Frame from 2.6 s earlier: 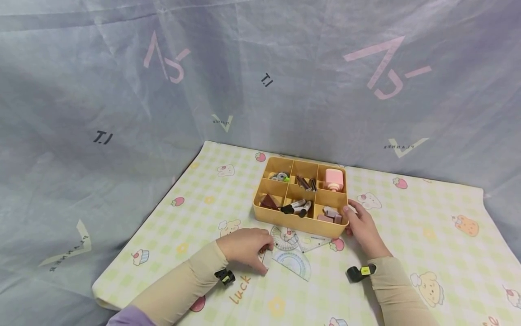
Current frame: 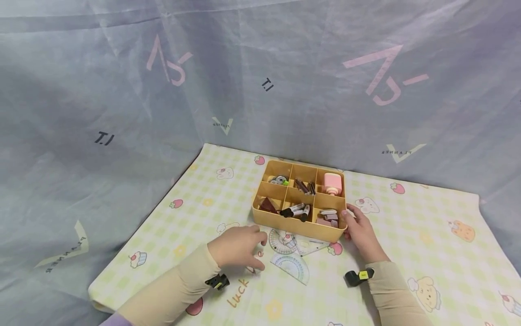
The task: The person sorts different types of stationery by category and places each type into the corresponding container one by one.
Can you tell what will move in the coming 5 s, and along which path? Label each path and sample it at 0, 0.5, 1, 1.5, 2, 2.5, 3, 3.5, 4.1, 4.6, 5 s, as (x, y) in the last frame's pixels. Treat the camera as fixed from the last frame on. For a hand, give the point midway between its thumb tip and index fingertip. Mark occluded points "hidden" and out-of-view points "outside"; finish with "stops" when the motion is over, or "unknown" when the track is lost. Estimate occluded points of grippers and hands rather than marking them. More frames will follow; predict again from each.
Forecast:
white rectangular eraser: (253, 267) (260, 258) (294, 235) (332, 215) (327, 209) stops
blue-tinted protractor: (291, 266) (291, 266) (291, 266) (291, 266) (291, 266) (291, 266) (303, 276) (294, 242) (269, 201) stops
left hand: (265, 259) (265, 259) (301, 236) (336, 217) (333, 240) (301, 273) (301, 275) (297, 242) (267, 198) (265, 199) (281, 249)

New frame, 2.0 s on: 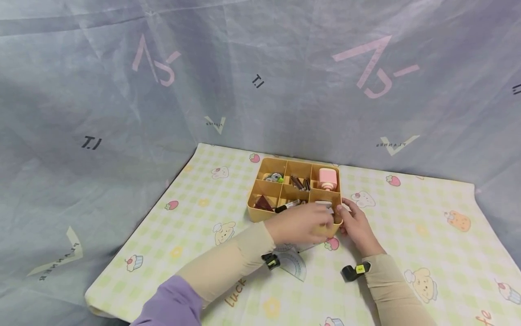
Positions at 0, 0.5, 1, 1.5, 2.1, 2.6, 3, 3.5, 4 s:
blue-tinted protractor: (291, 264) (291, 264) (296, 274) (285, 240) (263, 200) stops
clear protractor: (274, 241) (274, 241) (274, 241) (274, 241) (274, 241) (274, 241) (274, 241) (270, 255) (268, 250)
left hand: (328, 237) (298, 270) (297, 272) (292, 239) (262, 197) (259, 198) (277, 247) (271, 261) (270, 246)

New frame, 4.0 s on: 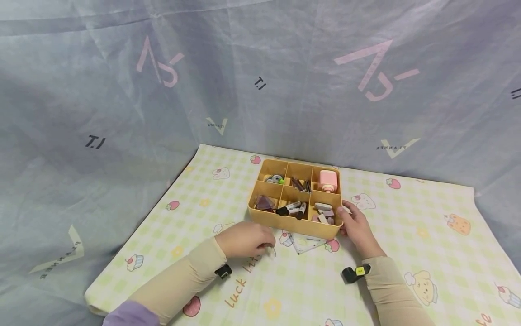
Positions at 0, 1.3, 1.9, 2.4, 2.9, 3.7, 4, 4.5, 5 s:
clear protractor: (269, 250) (268, 208) (267, 204) (267, 204) (267, 204) (267, 204) (267, 204) (267, 204) hidden
clear triangular set square: (305, 244) (305, 244) (305, 244) (314, 242) (315, 244) (310, 258) (300, 262) (297, 272) (281, 243)
left hand: (270, 247) (275, 212) (317, 262) (314, 263) (312, 263) (299, 273) (289, 272) (290, 264) (289, 220)

